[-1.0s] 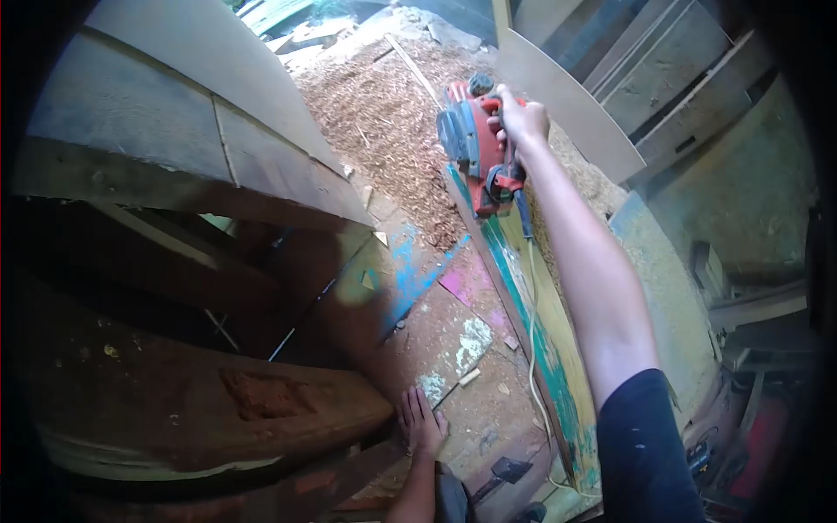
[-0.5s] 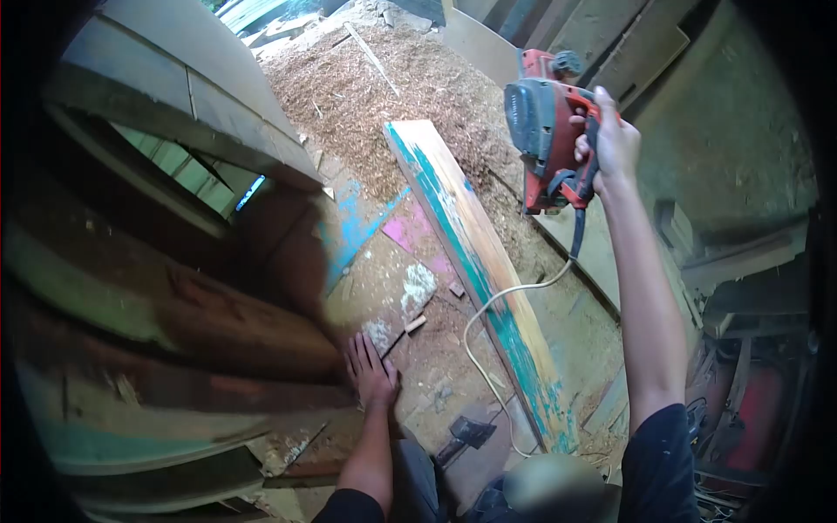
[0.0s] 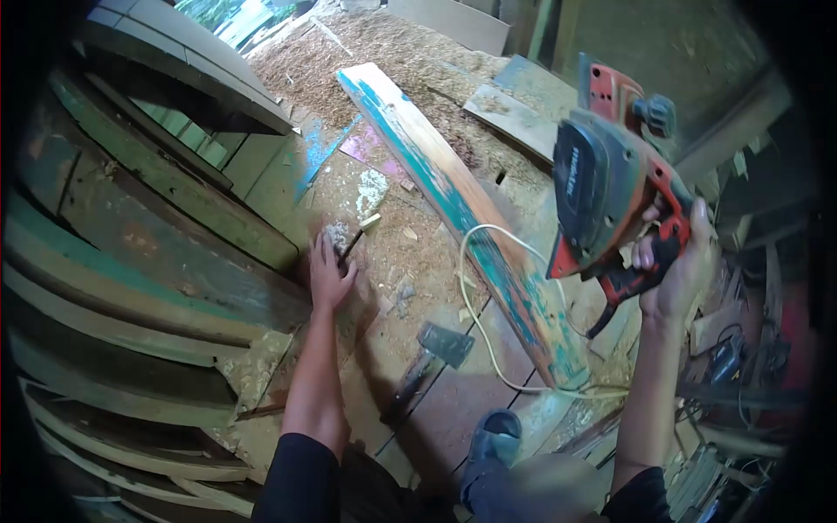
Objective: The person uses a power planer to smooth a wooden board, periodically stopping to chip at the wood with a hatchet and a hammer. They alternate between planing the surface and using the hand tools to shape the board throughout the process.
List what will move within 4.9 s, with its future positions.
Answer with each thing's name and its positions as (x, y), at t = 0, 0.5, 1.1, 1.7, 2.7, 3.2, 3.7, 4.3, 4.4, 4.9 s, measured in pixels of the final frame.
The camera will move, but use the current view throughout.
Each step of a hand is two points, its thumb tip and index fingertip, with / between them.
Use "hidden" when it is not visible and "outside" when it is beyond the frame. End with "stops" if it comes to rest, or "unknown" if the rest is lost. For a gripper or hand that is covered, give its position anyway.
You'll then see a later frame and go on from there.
red and grey power planer: (615, 183) (736, 315) (746, 354) (597, 413) (572, 395) (554, 356) (520, 296) (469, 221) (457, 207) (410, 146)
white power cord: (464, 288) (516, 358) (574, 456) (567, 457) (604, 330) (604, 330) (604, 330) (604, 330) (604, 330) hidden
left hand: (354, 261)/(325, 231) (579, 411)/(589, 382) (567, 508)/(566, 508) (541, 521)/outside (361, 284)/(350, 258) stops
right hand: (703, 202)/(666, 189) (777, 368)/(758, 346) (777, 400)/(763, 373) (615, 430)/(609, 434) (585, 414)/(590, 414) (572, 376)/(574, 375) (541, 304)/(543, 311) (485, 215)/(494, 223) (472, 197)/(484, 207) (417, 130)/(435, 147)

